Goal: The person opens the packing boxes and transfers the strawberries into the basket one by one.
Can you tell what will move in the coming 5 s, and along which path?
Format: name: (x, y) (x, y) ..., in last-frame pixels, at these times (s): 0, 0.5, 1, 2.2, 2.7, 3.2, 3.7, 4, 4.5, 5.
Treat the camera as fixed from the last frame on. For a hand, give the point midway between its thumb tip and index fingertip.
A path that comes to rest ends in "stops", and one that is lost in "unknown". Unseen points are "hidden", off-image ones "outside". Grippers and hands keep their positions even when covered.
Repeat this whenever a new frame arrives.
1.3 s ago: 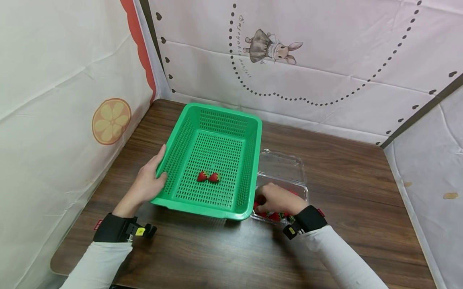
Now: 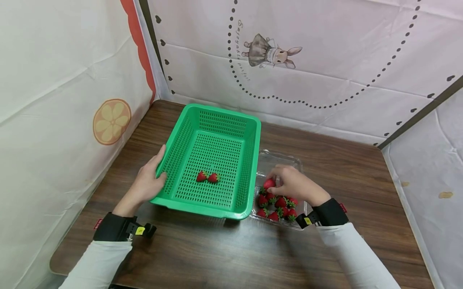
red strawberry: (269, 184) (266, 176) (248, 168) (226, 156) (213, 163) (212, 167) stops
right hand: (257, 187) (254, 178) (235, 170) (216, 162) (207, 169) (207, 168) (208, 164) (210, 165) (209, 166) (214, 164)

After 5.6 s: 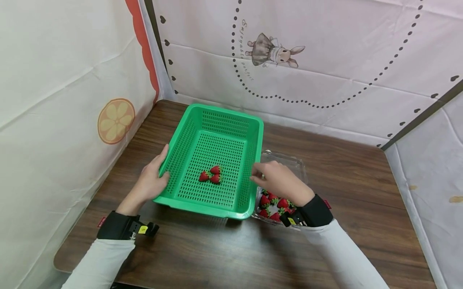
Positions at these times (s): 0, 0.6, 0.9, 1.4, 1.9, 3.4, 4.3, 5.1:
red strawberry: (264, 201) (264, 201) (264, 201) (264, 201) (262, 203) (268, 203) (270, 197) (268, 186)
right hand: (242, 179) (257, 197) (255, 198) (251, 201) (251, 205) (255, 209) (256, 202) (254, 190)

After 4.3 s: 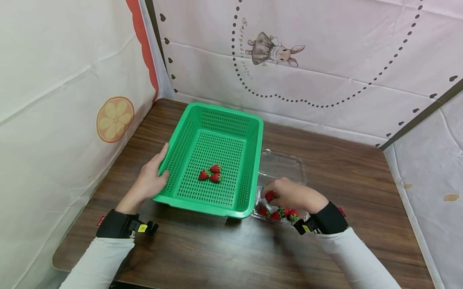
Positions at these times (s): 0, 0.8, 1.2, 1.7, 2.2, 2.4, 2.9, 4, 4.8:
red strawberry: (270, 196) (268, 185) (262, 182) (256, 176) (246, 170) (241, 167) (232, 164) (220, 161) (218, 164)
right hand: (256, 201) (254, 189) (248, 185) (243, 181) (234, 174) (228, 172) (219, 169) (210, 164) (210, 163)

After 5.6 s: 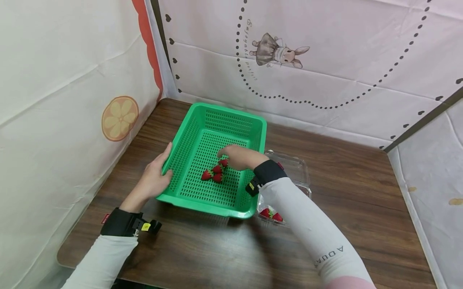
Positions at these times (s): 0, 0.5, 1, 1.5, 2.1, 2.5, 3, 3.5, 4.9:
red strawberry: (265, 213) (265, 213) (265, 213) (265, 213) (265, 213) (265, 213) (265, 213) (268, 211) (276, 185)
right hand: (215, 158) (222, 156) (238, 159) (255, 171) (261, 197) (261, 206) (259, 209) (258, 210) (262, 187)

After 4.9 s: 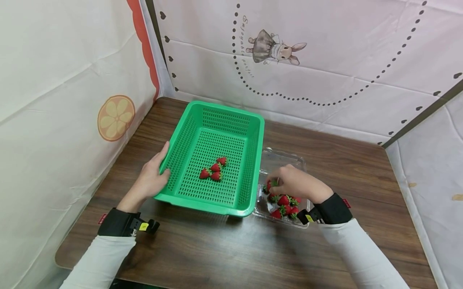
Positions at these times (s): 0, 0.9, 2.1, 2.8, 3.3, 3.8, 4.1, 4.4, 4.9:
red strawberry: (272, 184) (259, 174) (234, 171) (221, 175) (216, 179) (212, 185) hidden hidden hidden
right hand: (257, 188) (245, 178) (222, 170) (211, 175) (206, 179) (199, 184) (199, 186) (204, 180) (203, 185)

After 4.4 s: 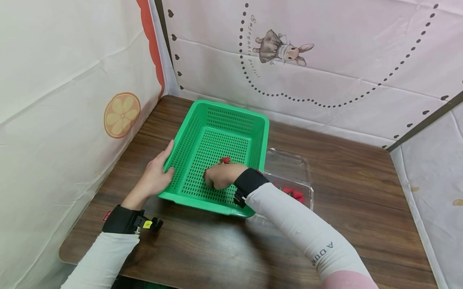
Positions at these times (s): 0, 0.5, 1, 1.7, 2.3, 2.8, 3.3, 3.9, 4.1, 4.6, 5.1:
right hand: (208, 179) (207, 184) (212, 176) (223, 175) (242, 175) (258, 187) (270, 202) (270, 212) (269, 214) (268, 213) (265, 208)

